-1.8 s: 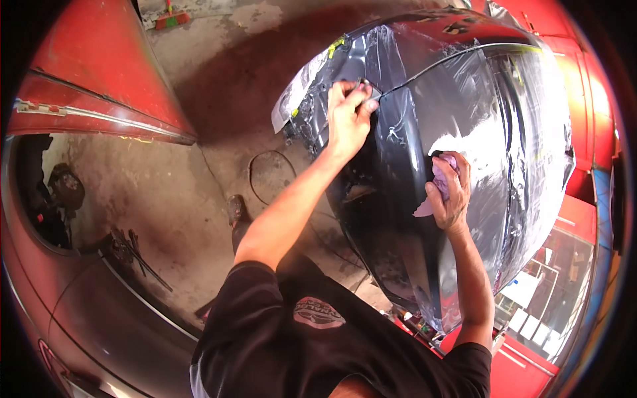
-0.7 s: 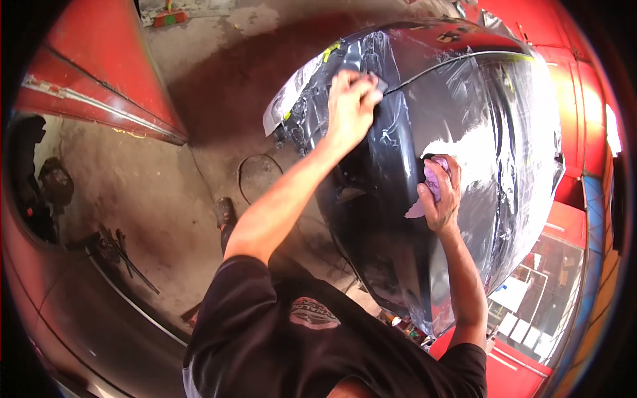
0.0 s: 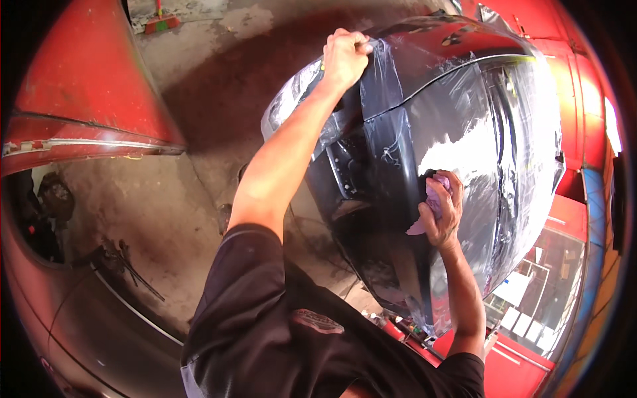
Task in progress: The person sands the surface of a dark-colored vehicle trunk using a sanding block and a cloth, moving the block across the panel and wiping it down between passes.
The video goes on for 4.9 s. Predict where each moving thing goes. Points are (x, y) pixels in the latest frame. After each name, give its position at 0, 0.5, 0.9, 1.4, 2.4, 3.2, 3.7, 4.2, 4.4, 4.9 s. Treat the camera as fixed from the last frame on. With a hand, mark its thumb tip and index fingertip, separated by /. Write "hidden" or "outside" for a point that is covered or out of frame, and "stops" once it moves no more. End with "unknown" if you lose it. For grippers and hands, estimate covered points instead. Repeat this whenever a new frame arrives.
purple cloth: (434, 199) (434, 199) (434, 196) (369, 86) (387, 241) (403, 253) (365, 309) (326, 318) (322, 309) (316, 311)
sanding block with gray sandpaper: (366, 46) (365, 59) (368, 58) (212, 229) (192, 244) (188, 256) (278, 275) (315, 310) (311, 313) (320, 300)
left hand: (365, 46)/(363, 42) (362, 65)/(361, 60) (367, 64)/(364, 55) (214, 235)/(209, 231) (192, 232)/(190, 230) (191, 239)/(189, 237) (287, 270)/(282, 253) (325, 300)/(323, 275) (325, 307)/(325, 284) (389, 379)/(398, 372)
right hand: (425, 205)/(431, 181) (425, 206)/(431, 180) (432, 198)/(433, 178) (369, 106)/(362, 91) (394, 266)/(389, 255) (397, 272)/(395, 257) (361, 313)/(367, 302) (327, 325)/(327, 302) (318, 319)/(322, 295) (325, 303)/(325, 294)

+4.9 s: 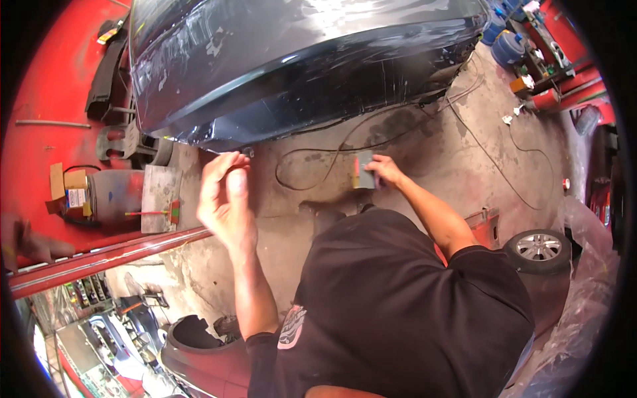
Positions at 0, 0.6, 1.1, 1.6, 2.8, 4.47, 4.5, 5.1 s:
purple cloth: (377, 181) hidden hidden hidden hidden (341, 110) (337, 105) (271, 94)
sanding block with gray sandpaper: (363, 170) (402, 183) (403, 184) (402, 183) (397, 179) (353, 125) (350, 122) (288, 106)
left hand: (242, 170)/(232, 153) outside/(131, 337) outside/(90, 382) outside/(209, 330) (205, 379)/(253, 365) (329, 128)/(330, 118) (326, 126)/(327, 116) (276, 94)/(303, 88)
right hand: (366, 167)/(363, 162) (404, 180)/(402, 176) (404, 181)/(402, 177) (405, 182)/(401, 176) (399, 175)/(396, 172) (361, 129)/(356, 115) (357, 124)/(350, 108) (285, 108)/(284, 95)

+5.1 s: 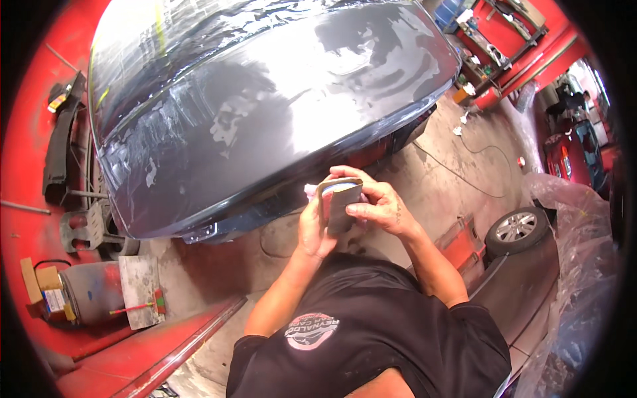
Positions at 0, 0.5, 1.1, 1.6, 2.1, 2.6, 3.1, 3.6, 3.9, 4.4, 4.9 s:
purple cloth: (312, 191) (330, 193) (348, 184) (320, 155) (276, 111) (286, 70) (313, 38) (319, 26) (315, 22) (252, 75) (205, 131)
sanding block with gray sandpaper: (340, 204) (366, 175) (365, 167) (350, 112) (341, 87) (336, 89) (319, 84) (302, 81) (305, 68) (311, 48) (318, 74)
left hand: (320, 192)/(344, 180) (354, 189)/(359, 180) (373, 175)/(346, 144) (324, 133)/(304, 116) (296, 127)/(278, 97) (292, 67)/(280, 63) (335, 25)/(306, 22) (326, 24)/(325, 18) (332, 16)/(321, 18) (263, 64)/(249, 63) (207, 127)/(194, 120)
right hand: (349, 211)/(335, 193) (374, 172)/(358, 142) (372, 161)/(353, 139) (359, 134)/(342, 105) (351, 102)/(341, 84) (344, 99)/(330, 83) (307, 72)/(298, 64) (301, 91)/(297, 86) (315, 73)/(308, 64) (314, 60)/(304, 48) (330, 81)/(312, 71)

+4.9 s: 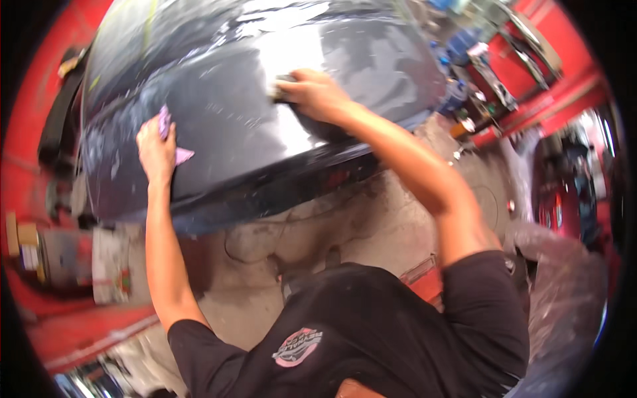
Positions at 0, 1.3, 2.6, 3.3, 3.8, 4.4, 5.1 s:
purple cloth: (167, 129) (169, 134) (168, 126) (169, 121) (165, 124) (159, 107) (168, 100)
sanding block with gray sandpaper: (283, 89) (293, 62) (300, 125) (234, 69) (239, 59) (266, 52) (278, 43)
left hand: (170, 127)/(160, 118) (166, 126)/(156, 120) (167, 124)/(157, 121) (169, 120)/(159, 116) (166, 123)/(156, 119) (159, 107)/(154, 95) (168, 98)/(161, 86)
right hand: (295, 97)/(277, 84) (310, 65)/(290, 57) (324, 130)/(294, 123) (248, 76)/(231, 65) (254, 63)/(234, 55) (278, 60)/(262, 52) (295, 47)/(273, 38)

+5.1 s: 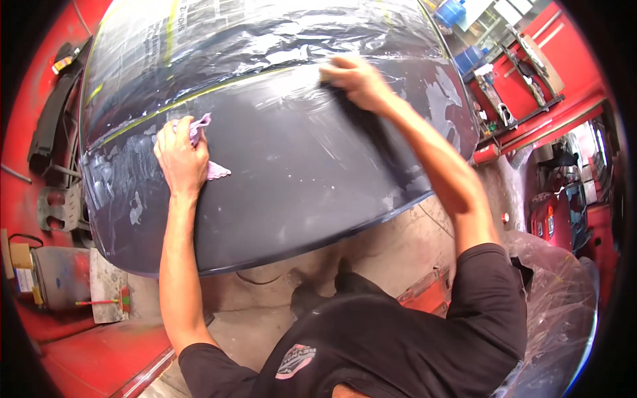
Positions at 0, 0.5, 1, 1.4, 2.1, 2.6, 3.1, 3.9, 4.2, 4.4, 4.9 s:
purple cloth: (199, 135) (186, 142) (180, 154) (179, 153) (175, 165) (171, 164) (169, 169) (175, 149) (173, 157) (176, 150) (174, 149)
sanding block with gray sandpaper: (327, 76) (299, 81) (296, 80) (322, 72) (338, 74) (312, 81) (316, 80) (302, 77) (372, 77) (287, 84) (279, 82)
left hand: (199, 132)/(189, 117) (187, 135)/(178, 123) (185, 150)/(174, 139) (183, 146)/(170, 136) (179, 158)/(166, 149) (176, 159)/(162, 151) (175, 162)/(161, 154) (180, 142)/(168, 134) (177, 151)/(163, 142) (178, 146)/(166, 138) (180, 145)/(169, 137)
right hand: (345, 82)/(323, 70) (321, 89)/(293, 76) (313, 88)/(291, 79) (338, 78)/(315, 67) (355, 77)/(334, 71) (331, 84)/(306, 79) (334, 83)/(310, 77) (320, 82)/(297, 75) (388, 83)/(370, 74) (305, 87)/(281, 79) (298, 87)/(275, 83)

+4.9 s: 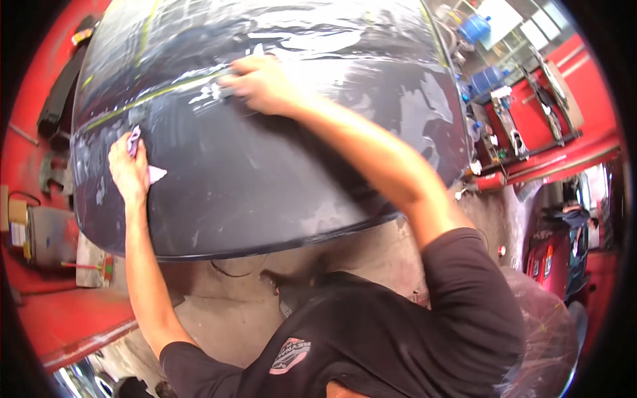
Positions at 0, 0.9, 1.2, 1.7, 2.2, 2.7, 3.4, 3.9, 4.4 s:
purple cloth: (134, 145) (127, 154) (127, 159) (128, 161) (128, 161) (128, 160) (134, 148) (129, 149) (137, 144)
sanding block with gray sandpaper: (229, 85) (337, 67) (250, 91) (275, 82) (314, 74) (301, 81) (332, 92) (295, 140) (294, 194)
left hand: (139, 142)/(131, 133) (131, 149)/(122, 141) (133, 153)/(123, 146) (133, 155)/(123, 148) (132, 155)/(123, 147) (133, 156)/(123, 148) (136, 146)/(128, 137) stops
right hand: (249, 90)/(225, 85) (353, 81)/(331, 62) (273, 97)/(243, 89) (297, 85)/(267, 78) (333, 79)/(306, 70) (323, 82)/(292, 78) (351, 103)/(322, 89) (319, 134)/(293, 130) (313, 188)/(284, 185)

